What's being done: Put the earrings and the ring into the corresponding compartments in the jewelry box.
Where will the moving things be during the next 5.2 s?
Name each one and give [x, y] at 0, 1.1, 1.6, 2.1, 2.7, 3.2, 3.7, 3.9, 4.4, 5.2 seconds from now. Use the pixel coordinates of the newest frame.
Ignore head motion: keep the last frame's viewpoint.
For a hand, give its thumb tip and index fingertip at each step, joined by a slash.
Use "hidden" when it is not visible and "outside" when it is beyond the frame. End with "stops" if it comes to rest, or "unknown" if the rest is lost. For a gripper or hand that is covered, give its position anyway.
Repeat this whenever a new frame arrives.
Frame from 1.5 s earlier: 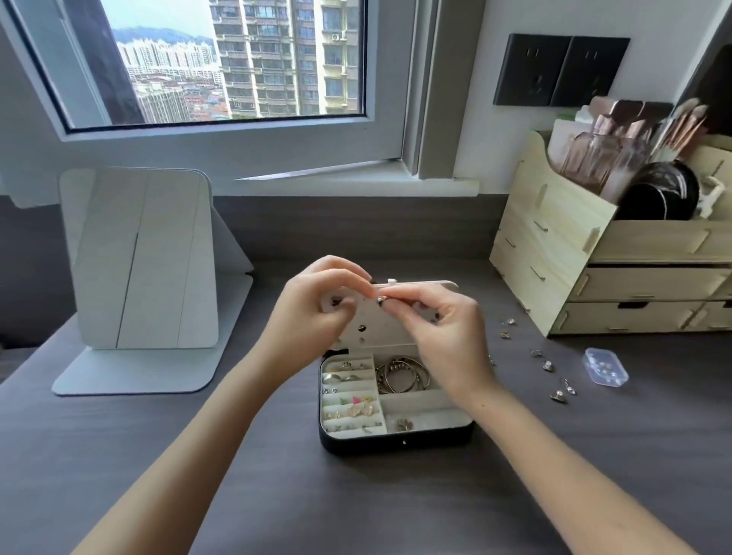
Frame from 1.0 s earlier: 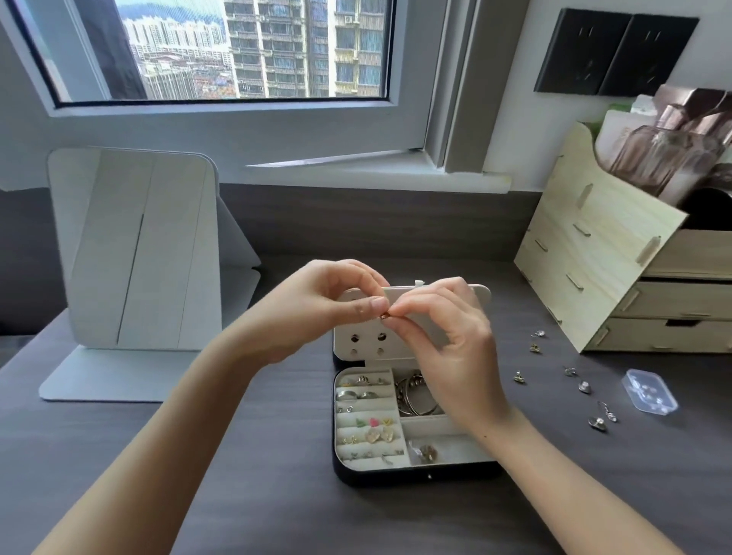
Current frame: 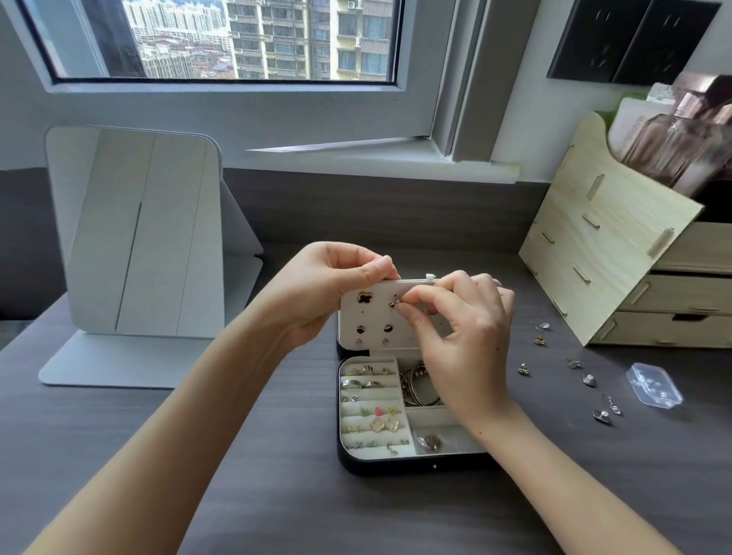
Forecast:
white perforated earring panel: [406, 315] [407, 355] [407, 354] [409, 353] [409, 355] [409, 354] [410, 353] [410, 353] [414, 351] [420, 311]
small gold earring: [523, 370] [523, 370] [523, 370] [523, 370] [523, 370] [523, 370] [523, 370] [523, 370] [523, 370] [494, 333]
left hand: [395, 264]/[397, 284] [408, 335]/[410, 350] [408, 337]/[410, 353] [416, 339]/[407, 352] [409, 347]/[401, 350] [412, 338]/[407, 354] [415, 340]/[408, 349] [412, 339]/[407, 342] [411, 328]/[399, 342] [388, 269]/[401, 248]
right hand: [401, 294]/[405, 297] [403, 341]/[423, 342] [401, 340]/[423, 341] [402, 340]/[423, 339] [402, 338]/[423, 339] [402, 338]/[423, 341] [403, 337]/[423, 340] [403, 336]/[423, 339] [403, 336]/[422, 336] [517, 380]/[518, 381]

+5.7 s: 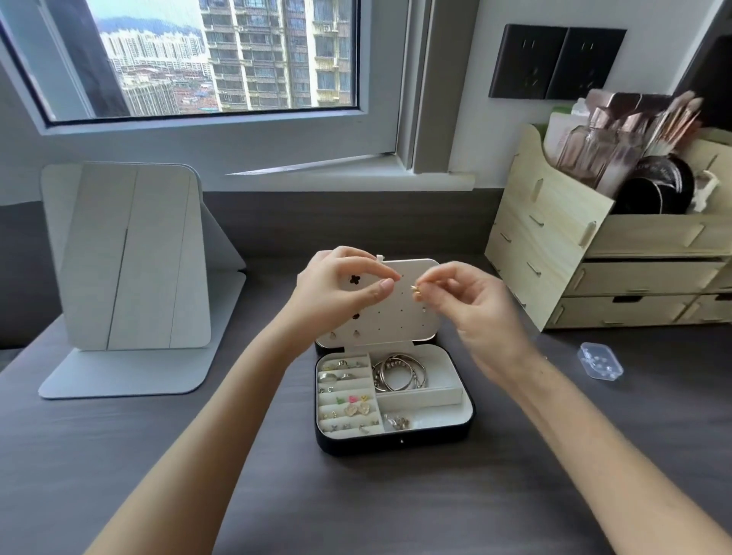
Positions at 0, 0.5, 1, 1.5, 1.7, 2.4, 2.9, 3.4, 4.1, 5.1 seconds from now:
white perforated earring panel: [379, 303] [378, 302] [381, 307] [381, 308] [385, 308] [385, 308] [386, 309] [385, 307] [385, 309] [391, 344]
small gold earring: [416, 292] [384, 284] [376, 297] [374, 300] [375, 300] [374, 291] [381, 293] [390, 294] hidden hidden
left hand: [400, 280]/[406, 273] [383, 281]/[384, 284] [383, 295]/[381, 301] [374, 301]/[373, 307] [375, 302]/[372, 308] [377, 291]/[375, 293] [369, 282]/[366, 289] [367, 269]/[369, 275] [360, 271]/[362, 283] [384, 334]/[394, 340]
right hand: [416, 289]/[416, 288] [389, 281]/[383, 281] [372, 300]/[375, 297] [378, 307]/[377, 309] [373, 306]/[382, 308] [373, 295]/[371, 295] [386, 289]/[382, 294] [393, 294]/[394, 291] [390, 287]/[405, 272] [391, 337]/[409, 337]

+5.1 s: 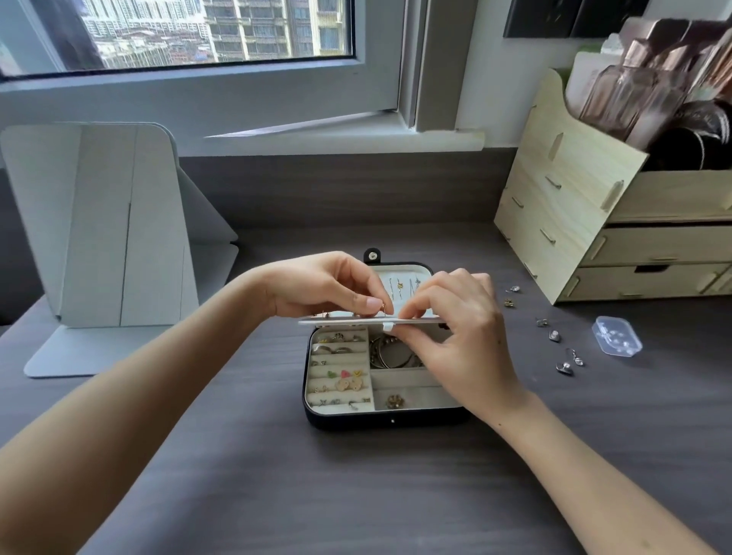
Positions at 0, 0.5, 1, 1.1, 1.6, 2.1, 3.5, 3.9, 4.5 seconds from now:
left hand: [380, 310]/[391, 317] [379, 314]/[389, 314] [380, 316]/[388, 311] [381, 312]/[386, 308] [387, 290]/[394, 306] [386, 300]/[392, 316] [393, 304]/[393, 307] [394, 299]/[387, 311] [390, 269]/[394, 292]
right hand: [386, 315]/[407, 314] [385, 312]/[405, 313] [385, 312]/[405, 314] [384, 313]/[404, 314] [387, 313]/[404, 313] [387, 307]/[407, 311] [384, 300]/[407, 308] [385, 300]/[405, 307] [385, 295]/[407, 296]

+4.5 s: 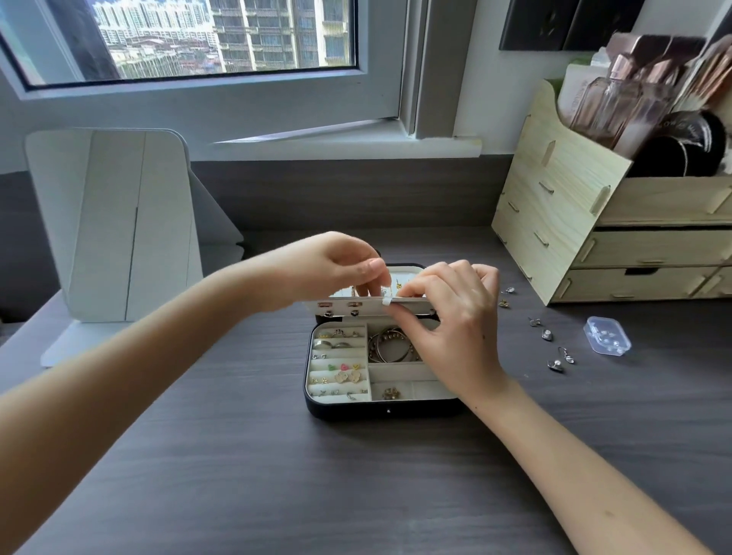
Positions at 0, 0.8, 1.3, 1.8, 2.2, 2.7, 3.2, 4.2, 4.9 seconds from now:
white perforated earring panel: [385, 307] [384, 279] [379, 276] [375, 279] stops
small gold earring: [503, 304] [450, 275] [410, 252] [395, 257] [389, 264] [386, 265] [389, 266] [407, 258] [403, 255]
left hand: [388, 266]/[391, 288] [375, 245]/[387, 236] [411, 243]/[407, 249] [398, 251]/[397, 255] [397, 257]/[393, 261] [396, 257]/[386, 267] [395, 256]/[386, 260] [381, 249]/[375, 255] [381, 253]/[376, 261]
right hand: [382, 290]/[404, 292] [503, 295]/[495, 295] [410, 251]/[408, 247] [396, 251]/[392, 252] [389, 259]/[387, 266] [385, 264]/[384, 270] [388, 262]/[387, 273] [409, 254]/[407, 258] [408, 250]/[410, 254]

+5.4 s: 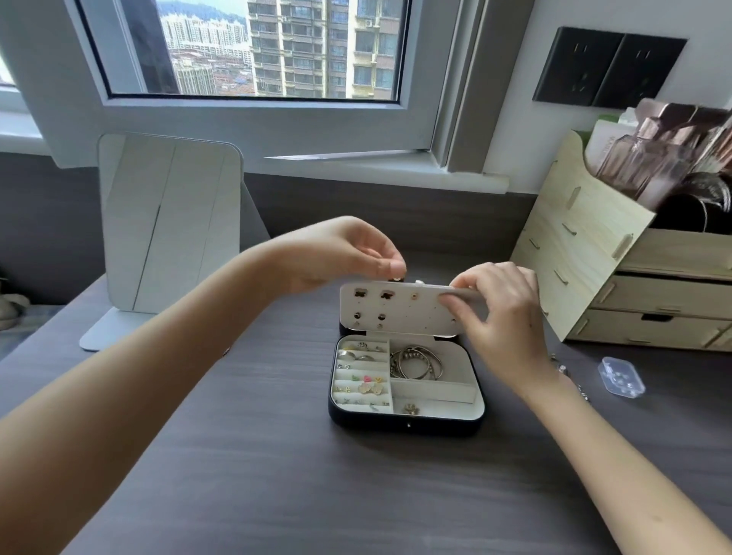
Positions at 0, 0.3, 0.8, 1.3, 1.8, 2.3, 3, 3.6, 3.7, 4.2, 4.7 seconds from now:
white perforated earring panel: [406, 309] [413, 322] [414, 329] [415, 328] [413, 331] [414, 327] [415, 323] [411, 300] [410, 297] [409, 295] [405, 294]
silver pearl earring: [563, 370] [563, 370] [563, 370] [563, 370] [563, 370] [563, 370] [563, 370] [544, 352] [541, 349] [526, 334] [377, 285]
left hand: [405, 272]/[402, 277] [437, 300]/[430, 309] [444, 322]/[441, 330] [441, 318]/[442, 326] [442, 321]/[444, 322] [446, 314]/[445, 316] [448, 298]/[443, 309] [390, 259]/[393, 262] [383, 254]/[390, 251] [383, 276]/[390, 266] [384, 274]/[382, 289]
right hand: [441, 287]/[454, 291] [443, 308]/[457, 312] [442, 318]/[457, 320] [443, 315]/[457, 318] [442, 317]/[455, 321] [444, 310]/[457, 316] [446, 306]/[459, 309] [557, 354]/[558, 354] [556, 354]/[558, 353] [529, 322]/[523, 330] [370, 286]/[385, 282]

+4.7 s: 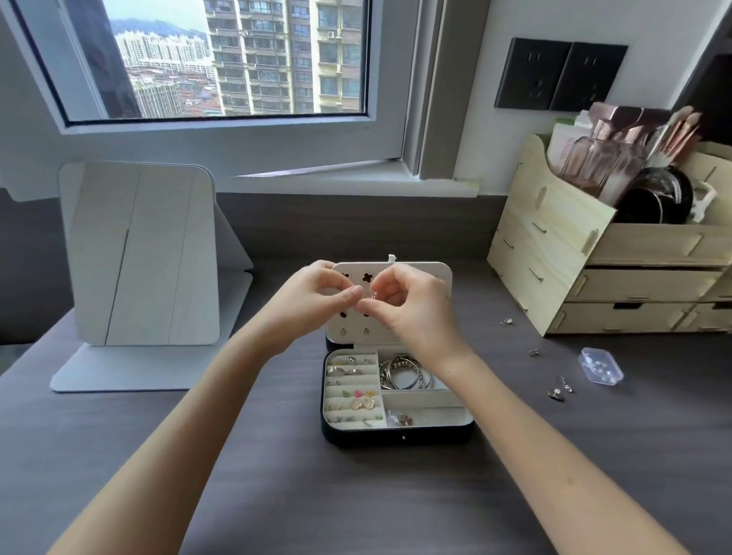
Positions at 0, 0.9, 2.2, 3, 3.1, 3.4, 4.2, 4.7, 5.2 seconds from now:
white perforated earring panel: [389, 303] [389, 303] [379, 303] [383, 313] [385, 316] [394, 339] [394, 348] stops
silver pearl earring: [360, 299] [353, 302] [339, 308] hidden hidden hidden hidden hidden hidden
left hand: [366, 286]/[365, 301] [360, 298]/[357, 305] [328, 278]/[335, 288] [326, 287]/[332, 296] [325, 289]/[333, 297] [332, 315]/[335, 317] [346, 345]/[353, 345] [347, 348]/[352, 348] [349, 352]/[354, 348]
right hand: [354, 299]/[368, 294] [351, 308]/[352, 300] [338, 310]/[337, 304] [340, 303]/[359, 274] [339, 310]/[365, 299] [344, 332]/[371, 334] [347, 339]/[373, 344] stops

